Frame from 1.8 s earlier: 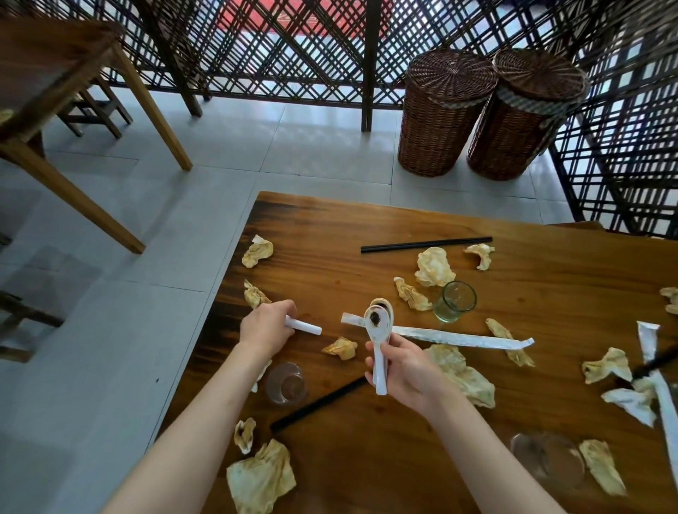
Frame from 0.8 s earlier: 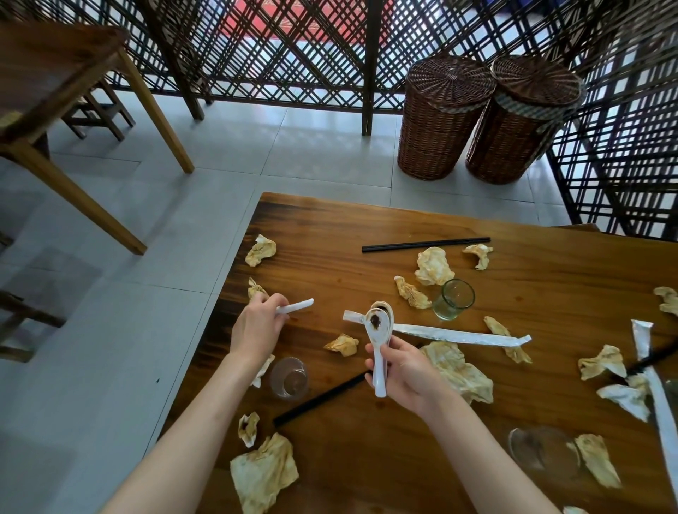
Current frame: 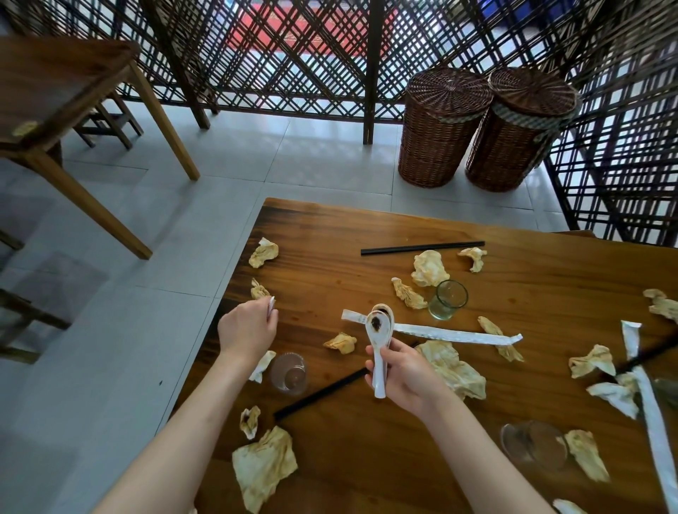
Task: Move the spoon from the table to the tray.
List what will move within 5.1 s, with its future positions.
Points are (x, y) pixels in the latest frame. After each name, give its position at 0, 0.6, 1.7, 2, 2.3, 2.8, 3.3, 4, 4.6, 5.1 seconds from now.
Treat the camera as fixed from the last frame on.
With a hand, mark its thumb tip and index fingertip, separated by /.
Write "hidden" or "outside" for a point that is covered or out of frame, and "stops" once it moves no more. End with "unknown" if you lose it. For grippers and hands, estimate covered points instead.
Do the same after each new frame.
stack of white ceramic spoons: (379, 341) (394, 340) outside outside outside outside hidden outside outside outside
white ceramic spoon: (271, 306) (297, 309) outside outside outside hidden hidden outside outside outside
left hand: (275, 305)/(269, 312) (274, 307)/(287, 306) outside outside outside unknown
right hand: (374, 349)/(368, 336) (389, 349)/(383, 335) outside outside outside outside unknown

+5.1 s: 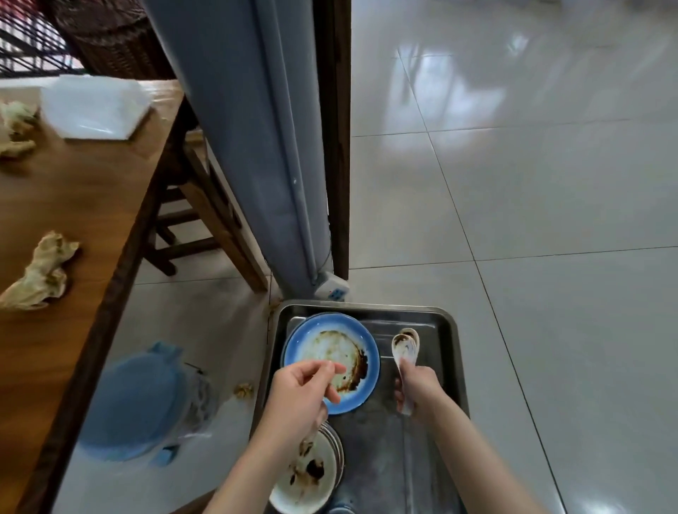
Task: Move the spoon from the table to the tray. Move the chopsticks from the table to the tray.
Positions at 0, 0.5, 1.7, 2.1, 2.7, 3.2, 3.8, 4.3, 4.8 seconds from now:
stack of white ceramic spoons: (406, 358) (388, 340) (385, 349) (385, 351) (386, 355) (386, 355) (386, 355) (386, 355) hidden
white ceramic spoon: (406, 358) (388, 341) (385, 349) (385, 351) (384, 352) (384, 352) hidden hidden hidden
left hand: (327, 360)/(344, 371) (315, 349)/(331, 357) (316, 366)/(332, 374) (317, 368)/(331, 375) (317, 362)/(332, 371) (287, 368)/(307, 374) unknown
right hand: (401, 358)/(393, 374) (393, 340)/(385, 368) (382, 375)/(388, 378) (379, 368)/(389, 378) (390, 354)/(400, 362) (381, 338)/(395, 344) unknown

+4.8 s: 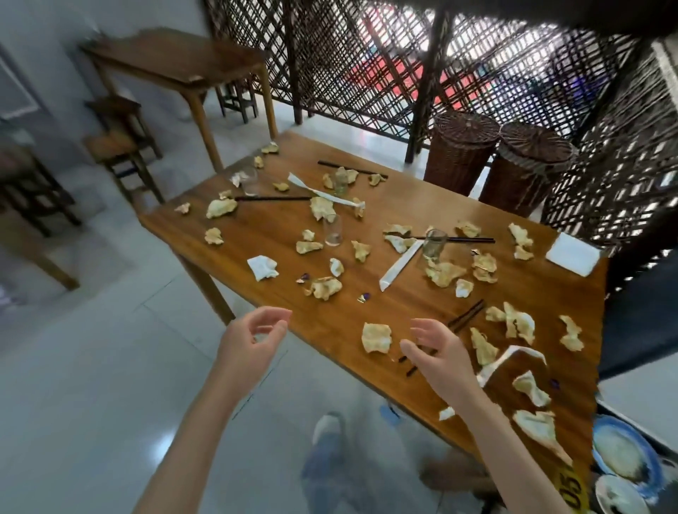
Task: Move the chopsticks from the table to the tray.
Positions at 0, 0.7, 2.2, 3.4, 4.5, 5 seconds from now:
pair of black chopsticks: (273, 198) (273, 198) (276, 201) (301, 159) (353, 170) (373, 178)
left hand: (287, 317)/(293, 314) (251, 168)/(254, 166) (292, 198)/(291, 197) (310, 146)/(310, 144) (359, 156)/(359, 154) (359, 161)/(361, 161)
right hand: (395, 337)/(406, 319) (303, 185)/(314, 180) (321, 190)/(332, 186) (316, 186)/(322, 183) (350, 182)/(343, 183) (369, 186)/(363, 186)

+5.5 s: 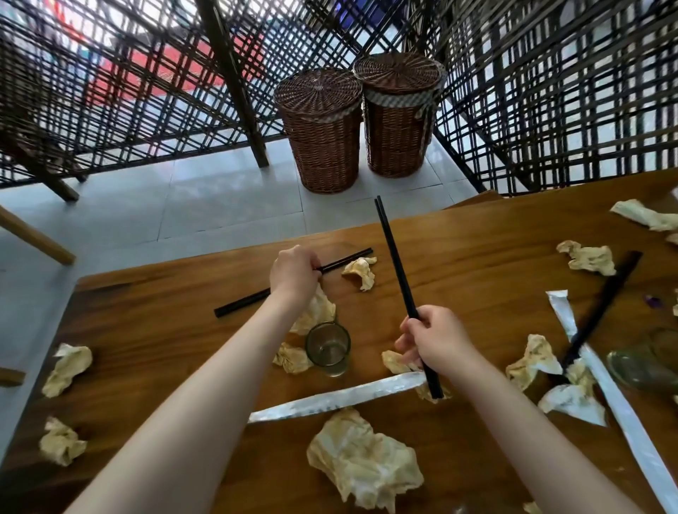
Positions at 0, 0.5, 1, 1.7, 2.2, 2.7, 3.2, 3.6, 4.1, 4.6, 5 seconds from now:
pair of black chopsticks: (408, 298) (410, 299) (454, 302) outside outside outside outside outside outside outside outside
pair of black chopsticks: (295, 282) (290, 282) (292, 207) outside outside outside outside outside outside outside outside
pair of black chopsticks: (599, 309) (599, 309) (599, 309) (599, 309) (599, 309) (599, 309) (599, 309) (599, 309) (599, 309) (579, 308) (574, 306)
left hand: (315, 268)/(317, 262) (313, 265)/(314, 262) (307, 178)/(300, 170) (665, 296)/(630, 290) outside outside outside outside (626, 306)/(624, 305) (567, 342)/(557, 337) (566, 343)/(554, 345)
right hand: (407, 318)/(400, 325) (411, 321)/(406, 317) (452, 325)/(440, 335) outside outside outside outside outside outside outside outside

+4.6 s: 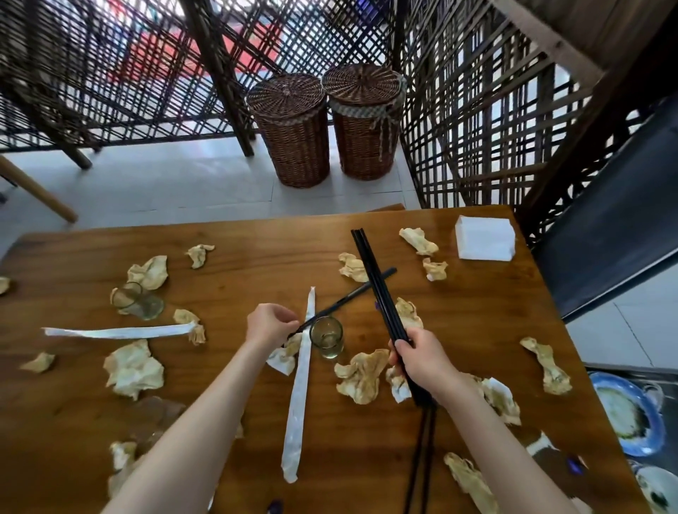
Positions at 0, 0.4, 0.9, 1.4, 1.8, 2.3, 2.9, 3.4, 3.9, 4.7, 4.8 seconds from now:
pair of black chopsticks: (391, 317) (376, 322) (386, 323) (407, 314) (438, 309) (488, 339) (443, 423) (444, 435) (460, 443) (493, 422) (497, 420)
pair of black chopsticks: (389, 317) (374, 322) (384, 323) (407, 314) (438, 309) (488, 339) (443, 423) (444, 435) (460, 443) (493, 422) (497, 420)
pair of black chopsticks: (339, 303) (342, 302) (339, 299) (311, 273) (327, 290) (386, 396) (416, 451) (426, 455) (433, 429) (473, 405) (477, 404)
left hand: (298, 321)/(296, 317) (304, 323)/(299, 323) (293, 319)/(292, 322) (254, 306)/(254, 304) (248, 310)/(250, 309) (285, 387)/(290, 392) (313, 411)/(326, 420) (326, 408)/(337, 424) (341, 389)/(341, 397) (363, 352)/(359, 333) (364, 374)/(359, 361)
right hand: (398, 339)/(388, 344) (382, 344)/(373, 345) (392, 346)/(381, 351) (414, 338)/(400, 339) (444, 332)/(429, 334) (497, 370)/(482, 375) (463, 448)/(452, 451) (476, 476)/(455, 451) (475, 475)/(462, 470) (518, 467)/(504, 456) (522, 465)/(507, 454)

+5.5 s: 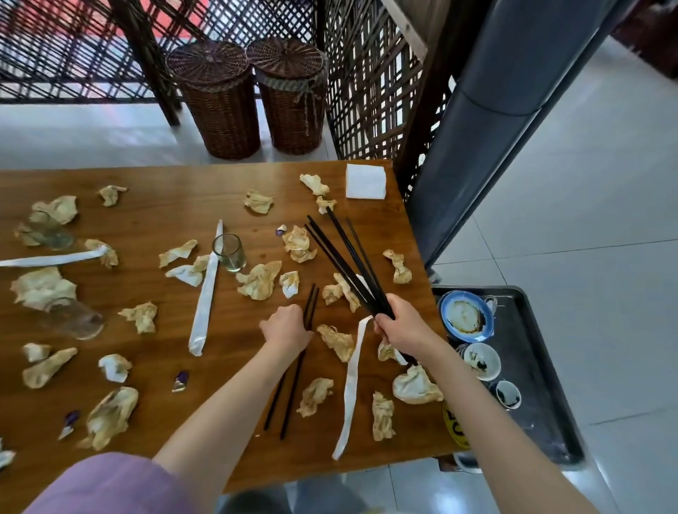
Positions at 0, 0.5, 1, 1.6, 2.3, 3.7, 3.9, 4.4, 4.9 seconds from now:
pair of black chopsticks: (361, 287) (366, 284) (360, 279) (341, 230) (355, 218) (537, 299) (580, 290) (583, 300) (535, 326)
pair of black chopsticks: (361, 287) (366, 284) (360, 279) (341, 230) (355, 218) (537, 299) (580, 290) (583, 300) (535, 326)
pair of black chopsticks: (357, 289) (362, 286) (355, 281) (337, 233) (351, 218) (537, 299) (580, 290) (583, 300) (535, 326)
pair of black chopsticks: (293, 360) (297, 361) (283, 317) (313, 236) (333, 217) (516, 292) (554, 285) (555, 298) (515, 324)
left hand: (312, 331)/(298, 323) (301, 328)/(302, 324) (291, 294)/(281, 298) (307, 208)/(296, 208) (328, 188)/(312, 181) (533, 277)/(528, 279) (574, 275)/(573, 274) (570, 291)/(578, 287) (526, 313)/(525, 308)
right hand: (374, 312)/(367, 301) (379, 313)/(372, 301) (373, 305)/(366, 293) (353, 262)/(348, 247) (365, 247)/(359, 235) (542, 353)/(531, 337) (589, 341)/(578, 329) (591, 340)/(588, 333) (541, 351)/(535, 347)

